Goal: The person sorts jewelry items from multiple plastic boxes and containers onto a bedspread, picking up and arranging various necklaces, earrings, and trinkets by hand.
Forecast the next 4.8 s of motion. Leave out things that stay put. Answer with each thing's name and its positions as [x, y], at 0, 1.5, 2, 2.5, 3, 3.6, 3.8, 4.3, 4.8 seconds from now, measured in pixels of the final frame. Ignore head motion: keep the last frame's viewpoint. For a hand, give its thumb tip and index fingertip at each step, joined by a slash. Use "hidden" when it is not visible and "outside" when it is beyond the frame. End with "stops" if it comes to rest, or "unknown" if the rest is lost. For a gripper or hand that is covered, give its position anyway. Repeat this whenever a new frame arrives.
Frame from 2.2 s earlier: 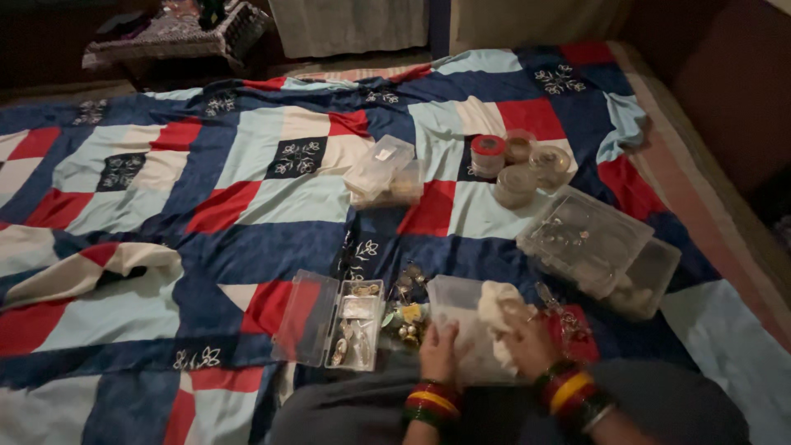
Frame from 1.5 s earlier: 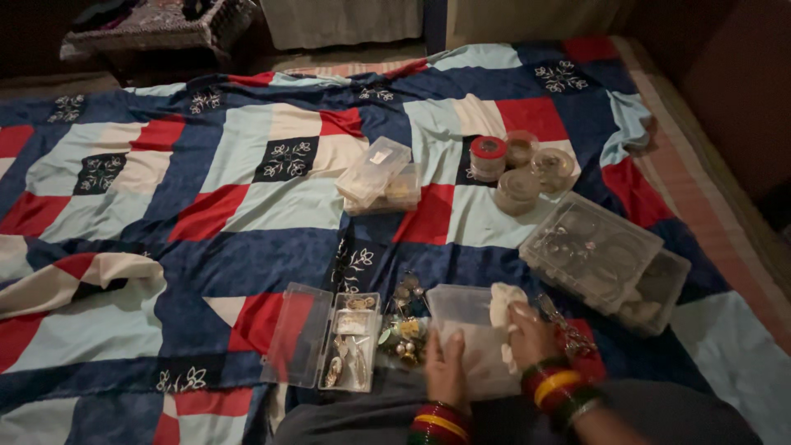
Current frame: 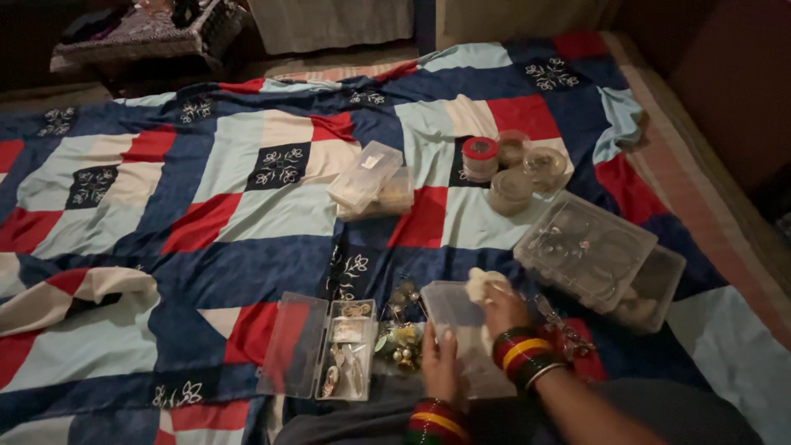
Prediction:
cream cleaning cloth: [486, 292] [664, 326] [651, 328] [634, 341] [657, 325] [645, 321] [674, 340] stops
empty clear hinged plastic box: [467, 336] [486, 344] [481, 324] [501, 350] [497, 332] [496, 306] [496, 306] [492, 297] [492, 316]
left hand: [448, 333]/[432, 319] [457, 376]/[462, 352] [432, 334]/[425, 303] [501, 274]/[513, 275] [478, 348]/[460, 363] [471, 340]/[438, 337] [490, 348]/[441, 342] [482, 347]/[450, 353] [474, 359]/[446, 362]
right hand: [489, 301]/[481, 288] [613, 345]/[596, 333] [619, 341]/[605, 334] [628, 333]/[618, 330] [658, 320]/[651, 318] [662, 322]/[659, 305] [587, 317]/[580, 308] [539, 313]/[537, 326] [530, 352]/[532, 346]

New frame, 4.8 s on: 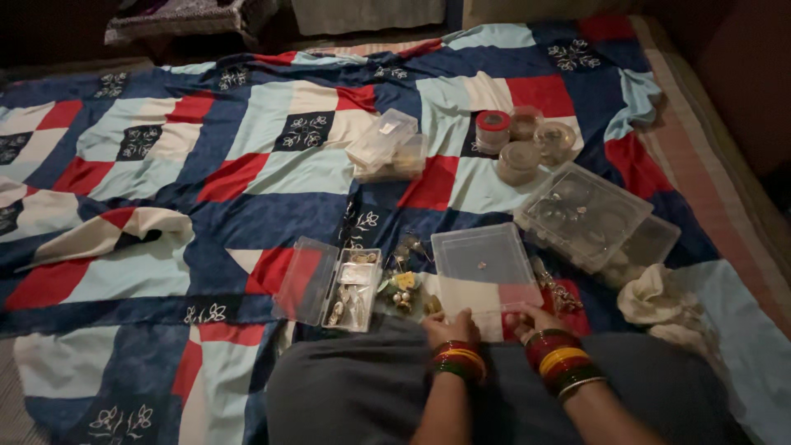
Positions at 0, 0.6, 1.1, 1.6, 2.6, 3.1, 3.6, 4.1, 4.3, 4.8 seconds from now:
empty clear hinged plastic box: [486, 272] [494, 295] [472, 282] [479, 284] [507, 264] [497, 253] [484, 229] [467, 233] [455, 169] [455, 169]
clear plastic box of hoop jewelry: [582, 215] [582, 215] [582, 215] [582, 215] [582, 194] [591, 195] [584, 193] [502, 209] [493, 219] [499, 208]
clear hinged box of earrings and cotton: [640, 251] [640, 251] [640, 251] [640, 251] [640, 251] [640, 251] [640, 251] [640, 251] [640, 251] [609, 205]
left hand: [466, 310]/[441, 312] [459, 257]/[448, 250] [434, 166]/[415, 164] [466, 250]/[451, 235] [457, 275]/[440, 239] [457, 284]/[439, 257] [443, 255]/[445, 246] [441, 254]/[433, 242] [443, 239]/[434, 223] [539, 231]/[544, 210]
right hand: [520, 311]/[523, 306] [560, 264]/[555, 253] [510, 287]/[506, 263] [525, 281]/[518, 271] [600, 242]/[579, 253] [612, 231]/[598, 236] [611, 238]/[597, 243] [544, 247]/[531, 254] [528, 255]/[516, 268] [617, 232]/[605, 238]

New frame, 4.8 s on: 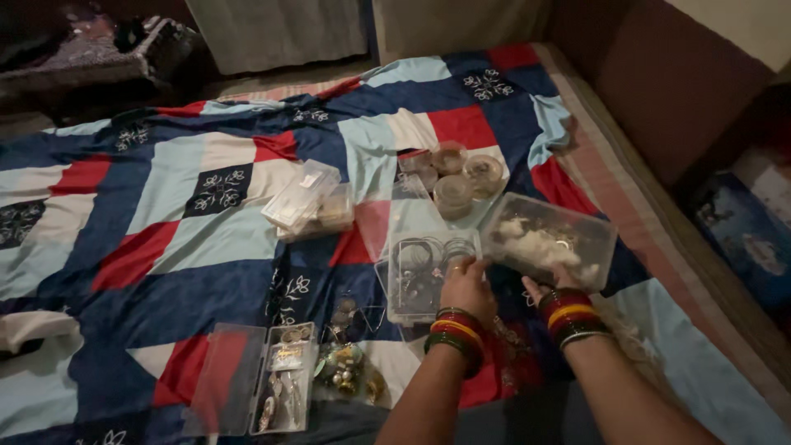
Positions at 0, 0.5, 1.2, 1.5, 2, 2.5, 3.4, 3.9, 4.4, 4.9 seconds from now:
clear hinged box of earrings and cotton: [549, 241] [564, 236] [416, 308] [415, 302] [419, 306] [417, 302] [421, 293] [426, 292] stops
left hand: [483, 283]/[485, 260] [459, 286]/[456, 275] [392, 308]/[390, 319] [395, 302]/[392, 314] [398, 313]/[393, 321] [395, 314]/[388, 325] [401, 315]/[393, 326] stops
right hand: [562, 262]/[552, 268] [586, 262]/[578, 263] [488, 314]/[482, 311] [485, 303]/[482, 308] [504, 300]/[497, 309] [491, 303]/[485, 309] [491, 295]/[489, 304] [496, 295]/[487, 301] [495, 297]/[492, 302] [496, 300]/[485, 321]

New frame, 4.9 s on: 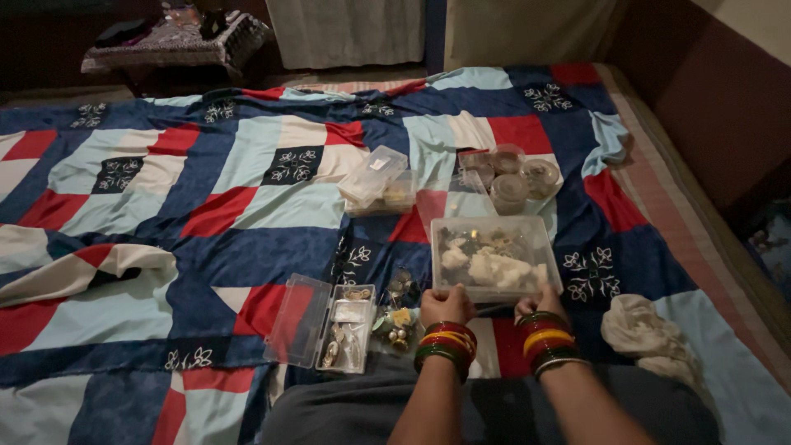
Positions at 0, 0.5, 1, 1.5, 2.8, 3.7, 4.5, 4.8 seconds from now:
clear hinged box of earrings and cotton: [494, 258] [499, 256] [498, 261] [496, 261] [512, 338] [512, 349] stops
square-topped bronze earring: hidden hidden hidden hidden hidden [465, 297] [526, 354] [532, 344]
left hand: [460, 282]/[451, 291] [457, 217]/[452, 220] [439, 232]/[436, 212] [436, 239]/[430, 225] [442, 303]/[441, 300] [432, 314]/[433, 305] [511, 338]/[515, 337] [524, 350]/[531, 346]
right hand: [545, 281]/[532, 299] [583, 222]/[574, 219] [526, 218]/[522, 208] [526, 205]/[523, 219] [560, 274]/[555, 284] [471, 307]/[472, 296] [561, 377]/[548, 359] [568, 332]/[545, 327]

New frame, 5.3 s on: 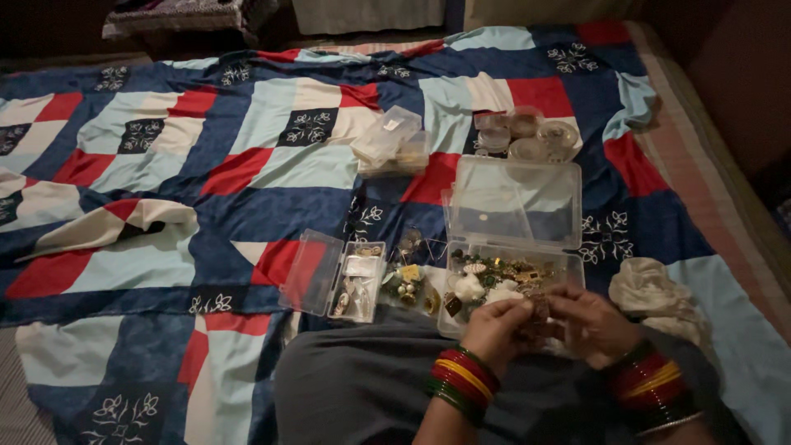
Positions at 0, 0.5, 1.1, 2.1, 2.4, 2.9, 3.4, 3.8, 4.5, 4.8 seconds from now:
square-topped bronze earring: [539, 307] [580, 279] [604, 275] [509, 250] [430, 213] [404, 252] [441, 253] [437, 258] [472, 258] [546, 266]
square-topped bronze earring: [452, 304] [452, 304] [452, 304] [452, 304] [452, 304] [452, 304] [452, 304] [452, 304] [519, 254] [579, 264]
large white cotton wad: [504, 294] [522, 310] [536, 251] [516, 281] [511, 288] stops
left hand: [524, 303]/[535, 302] [492, 290]/[491, 277] [533, 260]/[514, 252] [500, 263]/[498, 235] [431, 234]/[432, 209] [418, 262]/[413, 243] [446, 258]/[446, 245] [442, 265]/[440, 252] [479, 266]/[472, 250] [543, 264]/[541, 248]
right hand: [556, 297]/[540, 297] [605, 270]/[580, 267] [630, 270]/[599, 264] [522, 244]/[510, 242] [441, 216]/[428, 212] [420, 248]/[418, 245] [498, 291]/[478, 275] [517, 279]/[498, 277] [528, 253]/[518, 252] [590, 264]/[576, 265]

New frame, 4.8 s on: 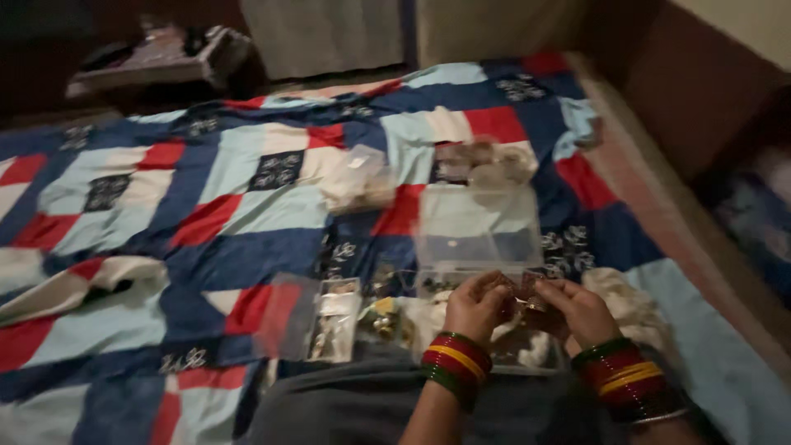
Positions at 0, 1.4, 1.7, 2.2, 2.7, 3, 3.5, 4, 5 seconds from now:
square-topped bronze earring: [504, 289] [667, 316] stops
square-topped bronze earring: [533, 284] [685, 326] [689, 328] [696, 331] stops
large white cotton wad: [480, 312] [480, 312] [480, 312] [482, 313] [533, 278] [508, 302] [502, 317] [558, 290] [552, 278]
left hand: [502, 288]/[500, 272] [657, 307]/[648, 288] [659, 273]/[650, 249] [445, 286]/[444, 276] [433, 315]/[432, 296] [440, 321]/[435, 311] [482, 303]/[476, 295] [510, 303]/[510, 282] [473, 306]/[472, 300]
right hand: [546, 283]/[534, 285] [687, 324]/[688, 329] [672, 273]/[662, 277] [492, 323]/[474, 301] [528, 269]/[533, 266] [503, 291]/[501, 281] [509, 303]/[499, 293] [564, 275]/[558, 269] [559, 269]/[551, 251]

